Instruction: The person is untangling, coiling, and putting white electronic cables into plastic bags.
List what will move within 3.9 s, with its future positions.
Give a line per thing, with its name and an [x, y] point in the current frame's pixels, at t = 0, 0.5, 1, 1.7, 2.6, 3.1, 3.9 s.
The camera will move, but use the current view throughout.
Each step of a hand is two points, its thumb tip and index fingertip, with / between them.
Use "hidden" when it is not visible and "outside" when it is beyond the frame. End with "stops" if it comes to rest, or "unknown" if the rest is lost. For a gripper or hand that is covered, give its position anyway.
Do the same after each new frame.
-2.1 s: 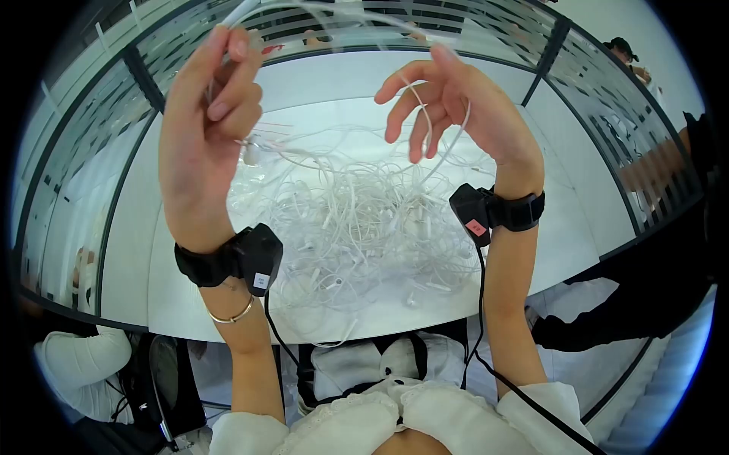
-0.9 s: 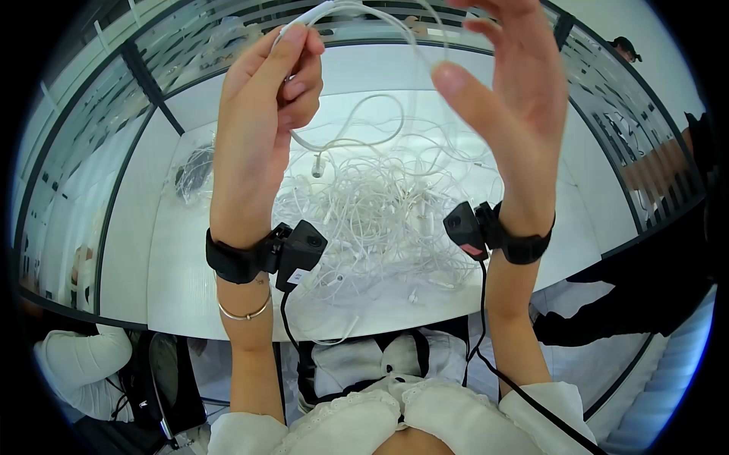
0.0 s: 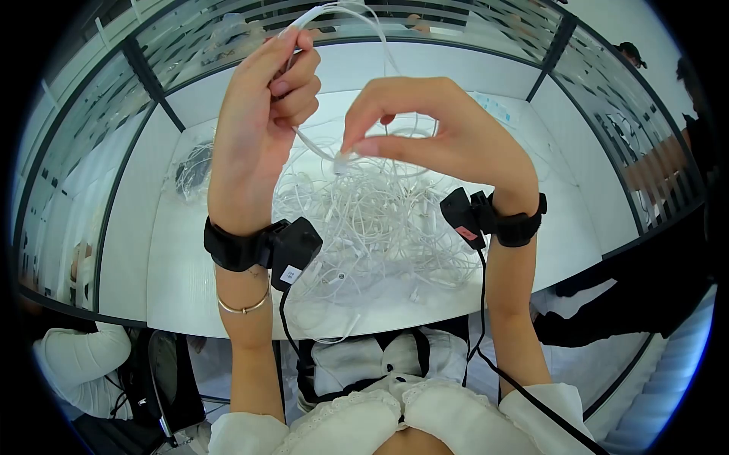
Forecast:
white wired earphones: [342, 80] [361, 73] [321, 78] [363, 49] [343, 66] [336, 68] [336, 71]
left hand: [289, 30]/[310, 44] [295, 32]/[314, 46] [248, 31]/[270, 39] [351, 41]/[352, 49] [330, 60]/[334, 78] [311, 52]/[320, 70] [325, 63]/[328, 78]
right hand: [363, 147]/[357, 137] [386, 88]/[380, 95] [376, 146]/[379, 149] [398, 43]/[389, 50] [351, 73]/[345, 77] [359, 73]/[359, 74] [356, 80]/[350, 95]

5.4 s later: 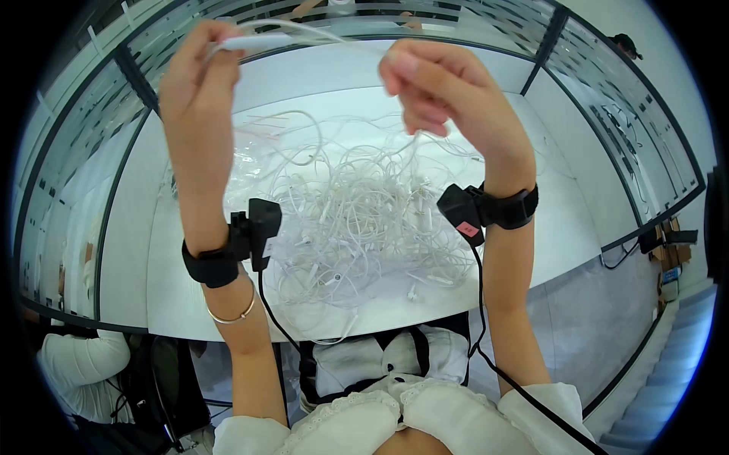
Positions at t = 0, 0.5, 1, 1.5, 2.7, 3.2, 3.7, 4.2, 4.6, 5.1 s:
white wired earphones: [302, 36] [274, 50] [169, 25] [388, 33] [375, 127] [348, 122] [377, 102] [356, 72] [352, 65] [367, 79]
left hand: [229, 46]/[240, 48] [95, 89]/[114, 80] [116, 75]/[131, 65] [287, 82]/[292, 84] [276, 245]/[324, 127] [252, 111]/[265, 80] [367, 98]/[362, 97] [325, 66]/[327, 84] [313, 50]/[315, 89] [358, 81]/[341, 118]
right hand: [401, 60]/[389, 99] [431, 68]/[429, 98] [534, 18]/[515, 13] [570, 34]/[569, 41] [404, 99]/[406, 105] [379, 103]/[384, 108] [386, 107]/[370, 85] [394, 91]/[383, 99] [403, 64]/[391, 76] [395, 77]/[387, 81]

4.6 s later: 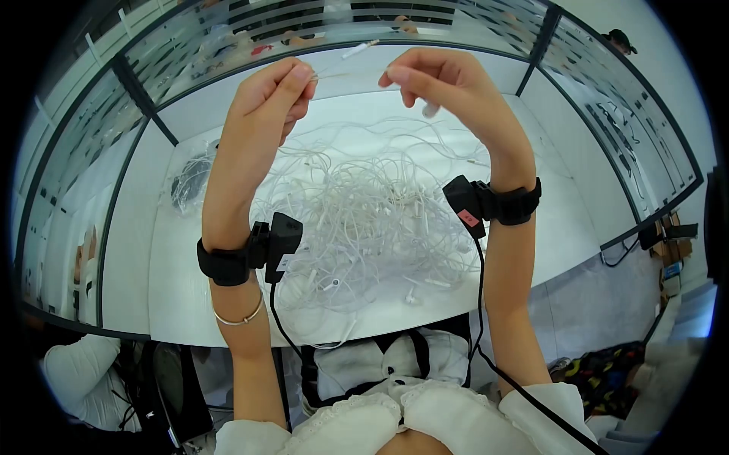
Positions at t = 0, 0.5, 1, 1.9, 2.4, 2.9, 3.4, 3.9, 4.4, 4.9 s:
white wired earphones: [345, 75] [361, 88] [361, 111] [373, 95] [370, 84] [366, 90] [372, 84] [368, 94] [398, 90] [419, 80]
left hand: [307, 61]/[310, 100] [351, 90]/[336, 128] [360, 99]/[360, 125] [361, 89]/[354, 118] [349, 79]/[342, 108] [350, 76]/[360, 102] [361, 82]/[361, 111] [363, 84]/[359, 102] [393, 96]/[382, 127] [316, 96]/[288, 131]
right hand: [396, 73]/[384, 84] [388, 86]/[380, 89] [379, 106]/[377, 105] [380, 109]/[370, 55] [398, 70]/[388, 63] [389, 66]/[382, 57] [376, 78]/[373, 66] [357, 66]/[365, 90] [402, 34]/[414, 65] [572, 49]/[565, 72]

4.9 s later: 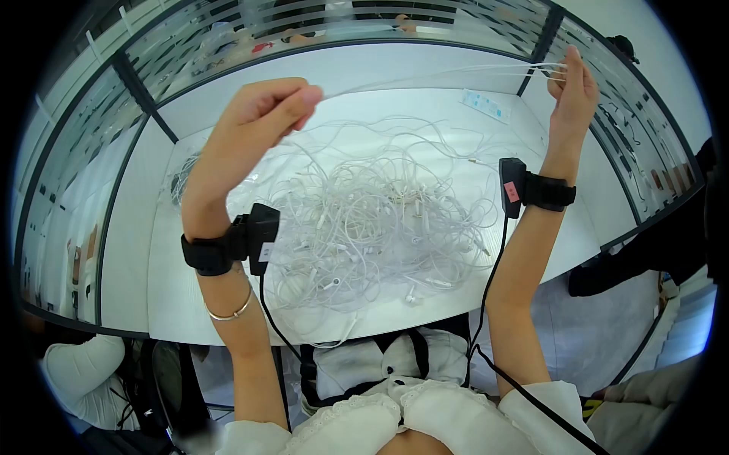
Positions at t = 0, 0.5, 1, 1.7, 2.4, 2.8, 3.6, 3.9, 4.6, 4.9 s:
white wired earphones: [421, 77] [430, 68] [423, 49] [377, 73] [502, 125] [424, 38] [192, 139] [184, 176] [184, 211] [191, 211]
left hand: [318, 92]/[289, 127] [321, 86]/[307, 98] [274, 71]/[273, 62] [175, 132]/[182, 131] [490, 208]/[486, 200] [231, 42]/[219, 101] [57, 124]/[76, 126] [43, 157]/[50, 159] [48, 134]/[60, 180] [67, 113]/[75, 164]
right hand: [574, 49]/[567, 71] [621, 81]/[606, 92] [635, 104]/[621, 117] [626, 107]/[613, 120] [612, 44]/[584, 64] [632, 66]/[611, 69] [304, 129]/[333, 145] [279, 166]/[314, 181] [266, 240]/[290, 246] [300, 126]/[301, 117]

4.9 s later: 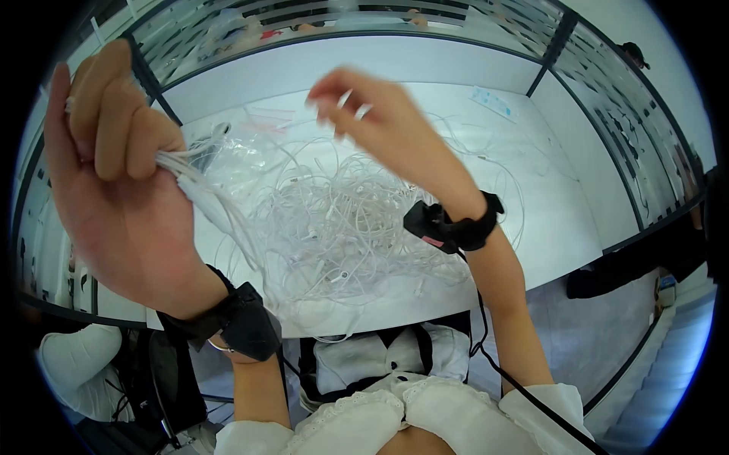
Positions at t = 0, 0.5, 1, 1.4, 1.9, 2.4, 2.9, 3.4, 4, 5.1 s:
white wired earphones: [205, 193] [197, 176] [248, 75] [363, 66] [373, 61] [363, 66] [377, 72] [378, 59] [389, 53] [368, 47]
left hand: [72, 79]/[77, 137] [69, 99]/[79, 145] [112, 79]/[111, 112] [217, 61]/[237, 62] [361, 81]/[357, 120] [334, 69]/[319, 113] [352, 101]/[347, 132] [340, 85]/[349, 105] [360, 65]/[323, 92] [311, 53]/[288, 89]
right hand: [321, 111]/[321, 103] [233, 202]/[286, 255] [343, 50]/[390, 111] [385, 51]/[424, 91] [419, 36]/[440, 84] [408, 48]/[438, 89] [442, 25]/[453, 70] [424, 32]/[438, 72] [442, 39]/[454, 82] [447, 31]/[452, 68]

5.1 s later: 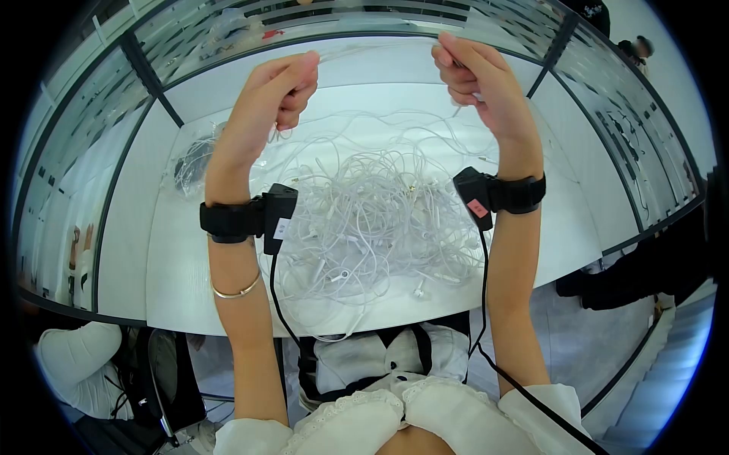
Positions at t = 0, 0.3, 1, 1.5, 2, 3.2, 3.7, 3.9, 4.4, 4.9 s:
white wired earphones: [370, 48] [367, 31] [347, 67] [330, 65] [328, 70] [369, 73] [337, 56] [339, 55] [358, 64] [357, 54]
left hand: [314, 54]/[291, 89] [349, 60]/[341, 99] [350, 57]/[356, 101] [325, 56]/[334, 96] [317, 48]/[327, 91] [376, 70]/[387, 90] [348, 50]/[361, 74] [354, 51]/[367, 74] [370, 73]/[386, 76] [354, 58]/[356, 84]
right hand: [449, 33]/[453, 70] [417, 21]/[402, 58] [361, 81]/[369, 88] [351, 92]/[360, 95] [356, 70]/[363, 51] [404, 50]/[398, 39] [372, 66]/[363, 60] [369, 66]/[364, 60] [372, 70]/[376, 65] [370, 68]/[379, 65]

